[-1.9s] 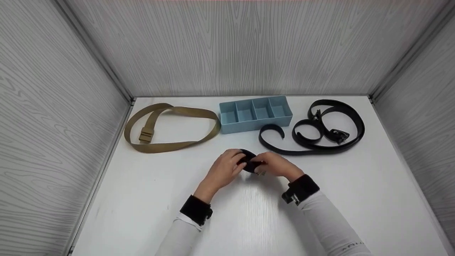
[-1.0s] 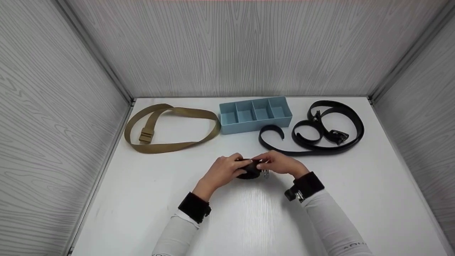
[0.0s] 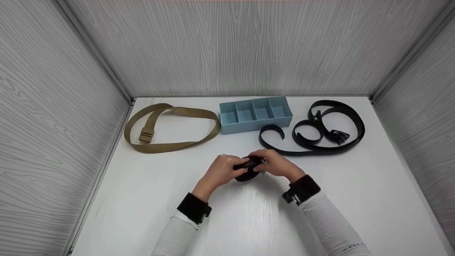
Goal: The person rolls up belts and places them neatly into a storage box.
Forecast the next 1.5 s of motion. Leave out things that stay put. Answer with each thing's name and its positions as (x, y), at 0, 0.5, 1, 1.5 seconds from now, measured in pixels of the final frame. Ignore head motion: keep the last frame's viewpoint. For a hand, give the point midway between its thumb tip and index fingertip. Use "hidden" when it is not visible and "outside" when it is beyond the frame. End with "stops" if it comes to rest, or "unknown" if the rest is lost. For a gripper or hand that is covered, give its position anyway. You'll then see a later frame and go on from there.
black belt with silver frame buckle: (248, 168) (238, 153) (226, 121) hidden
left hand: (245, 162) (233, 145) (220, 114) unknown
right hand: (247, 159) (255, 149) (264, 157) unknown

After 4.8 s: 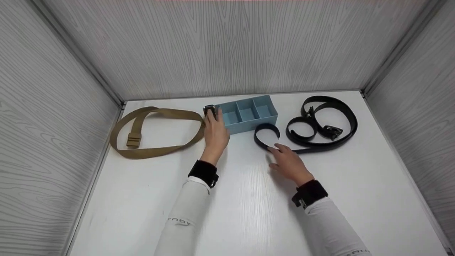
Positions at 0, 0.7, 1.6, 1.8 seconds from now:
black belt with dark buckle: (306, 151) (303, 168) (287, 163) hidden
left hand: (221, 116) (251, 154) (232, 166) unknown
right hand: (267, 154) (267, 170) (307, 159) unknown

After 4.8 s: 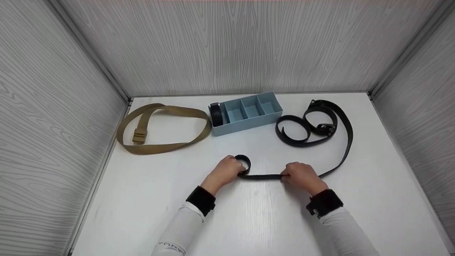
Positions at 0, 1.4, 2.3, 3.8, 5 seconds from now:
black belt with dark buckle: (281, 176) (284, 172) (292, 173) (289, 172) (284, 173)
right hand: (279, 175) (288, 171) (251, 168) (252, 177) (245, 174)

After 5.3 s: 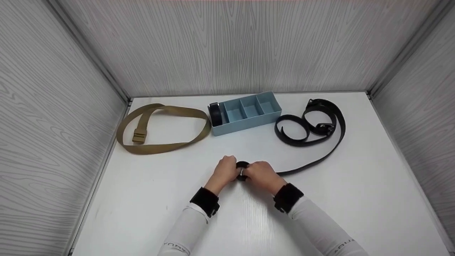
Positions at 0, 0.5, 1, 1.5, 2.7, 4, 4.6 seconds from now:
black belt with dark buckle: (282, 173) (284, 175) (282, 176) (282, 173) (280, 168) (286, 172) (284, 185)
right hand: (243, 174) (246, 177) (242, 176) (248, 176) (251, 173) (317, 164) (309, 173)

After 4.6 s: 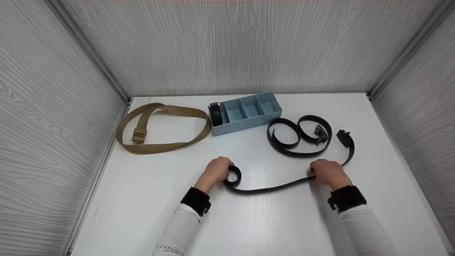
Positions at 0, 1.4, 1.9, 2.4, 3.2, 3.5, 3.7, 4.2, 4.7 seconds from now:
black belt with dark buckle: (284, 186) (282, 187) (279, 184) (276, 183) (276, 180) (277, 183) (277, 181) (276, 180) (275, 177)
left hand: (227, 166) (236, 168) (237, 169) (227, 168) (231, 164) stops
right hand: (309, 173) (237, 182) (236, 180) (236, 180) (238, 176) (239, 177) (241, 178) stops

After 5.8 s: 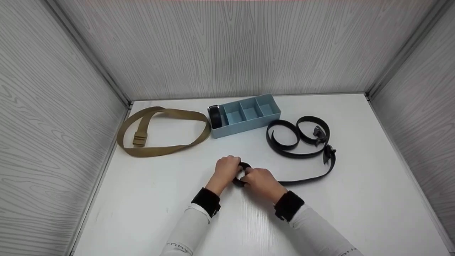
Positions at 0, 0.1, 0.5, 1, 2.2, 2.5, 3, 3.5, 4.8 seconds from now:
black belt with dark buckle: (270, 180) (269, 180) (257, 176) (254, 178) (252, 175) (251, 175) (250, 176) stops

